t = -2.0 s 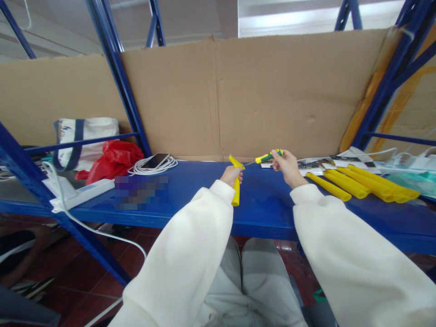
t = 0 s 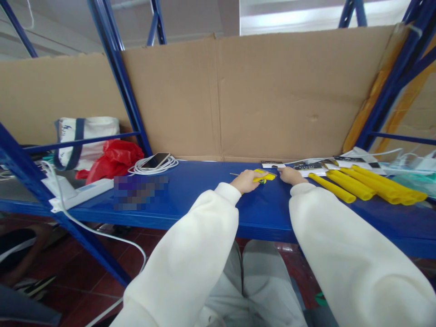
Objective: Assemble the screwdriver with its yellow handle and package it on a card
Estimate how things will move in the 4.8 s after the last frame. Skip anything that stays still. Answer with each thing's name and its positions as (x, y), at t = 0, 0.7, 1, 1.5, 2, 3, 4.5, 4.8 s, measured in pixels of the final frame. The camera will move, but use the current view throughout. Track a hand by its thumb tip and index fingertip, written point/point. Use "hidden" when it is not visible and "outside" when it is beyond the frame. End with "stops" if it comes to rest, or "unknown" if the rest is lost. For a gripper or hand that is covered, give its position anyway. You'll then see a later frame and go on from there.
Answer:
yellow plastic scraper handle: (259, 175) (258, 175) (259, 175) (259, 174) (254, 169) (253, 166) stops
left hand: (257, 182)/(268, 173) (257, 184)/(267, 173) (256, 183)/(267, 173) (256, 182)/(266, 174) (249, 177)/(260, 173) (248, 174)/(258, 170) stops
right hand: (280, 173)/(275, 170) (279, 172)/(274, 172) (277, 176)/(273, 176) (274, 180)/(272, 183) (260, 168)/(261, 170) (257, 169)/(259, 170) stops

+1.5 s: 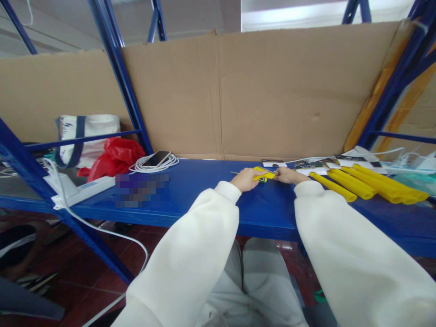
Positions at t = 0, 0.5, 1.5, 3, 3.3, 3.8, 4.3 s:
yellow plastic scraper handle: (260, 173) (255, 168) (254, 165) (253, 165) (254, 164) (258, 160) (249, 160)
left hand: (257, 181)/(267, 173) (250, 176)/(260, 172) (248, 173)/(259, 169) (249, 173)/(258, 167) (249, 174)/(258, 165) (249, 173)/(263, 161) (248, 166)/(256, 148)
right hand: (275, 178)/(273, 182) (261, 167)/(262, 169) (258, 168)/(260, 169) (258, 168)/(260, 170) (258, 166)/(261, 169) (279, 162)/(275, 159) (274, 173)/(269, 173)

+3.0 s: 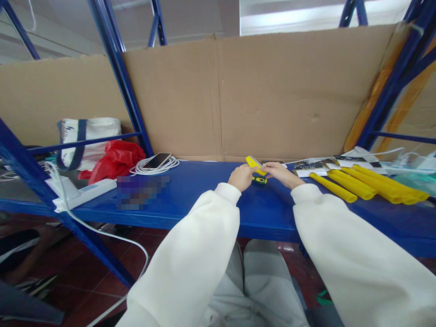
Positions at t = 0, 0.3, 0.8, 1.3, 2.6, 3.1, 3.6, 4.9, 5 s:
yellow plastic scraper handle: (253, 166) (254, 165) (258, 162) (249, 162) (250, 177) stops
left hand: (250, 175)/(258, 168) (249, 175)/(258, 167) (249, 175)/(264, 162) (249, 168)/(256, 149) (257, 177)/(256, 156) (258, 175)/(254, 156) (257, 175)/(254, 157) (261, 177)/(261, 163) (261, 177)/(261, 163)
right hand: (259, 169)/(260, 171) (258, 167)/(261, 170) (280, 163)/(275, 160) (274, 174)/(269, 174) (277, 174)/(271, 173) (278, 173)/(271, 171) (277, 172)/(270, 170) (260, 162)/(261, 159) (260, 162)/(261, 159)

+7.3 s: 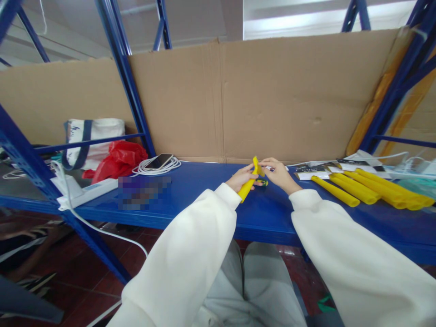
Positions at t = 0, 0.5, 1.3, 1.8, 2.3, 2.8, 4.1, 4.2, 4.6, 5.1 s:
green and yellow screwdriver: (262, 183) (262, 183) (264, 169) (274, 161) (274, 160) (274, 161) (271, 159) (271, 159) stops
left hand: (259, 177)/(258, 162) (256, 172)/(253, 160) (250, 173)/(243, 161) (250, 176)/(246, 165) stops
right hand: (262, 167)/(254, 166) (256, 172)/(253, 167) (265, 161)/(271, 166) (282, 148)/(284, 156) (283, 149)/(284, 155) (283, 148)/(284, 154) (277, 150)/(280, 156) (277, 150)/(280, 153) (276, 148)/(281, 155) (278, 146)/(284, 157)

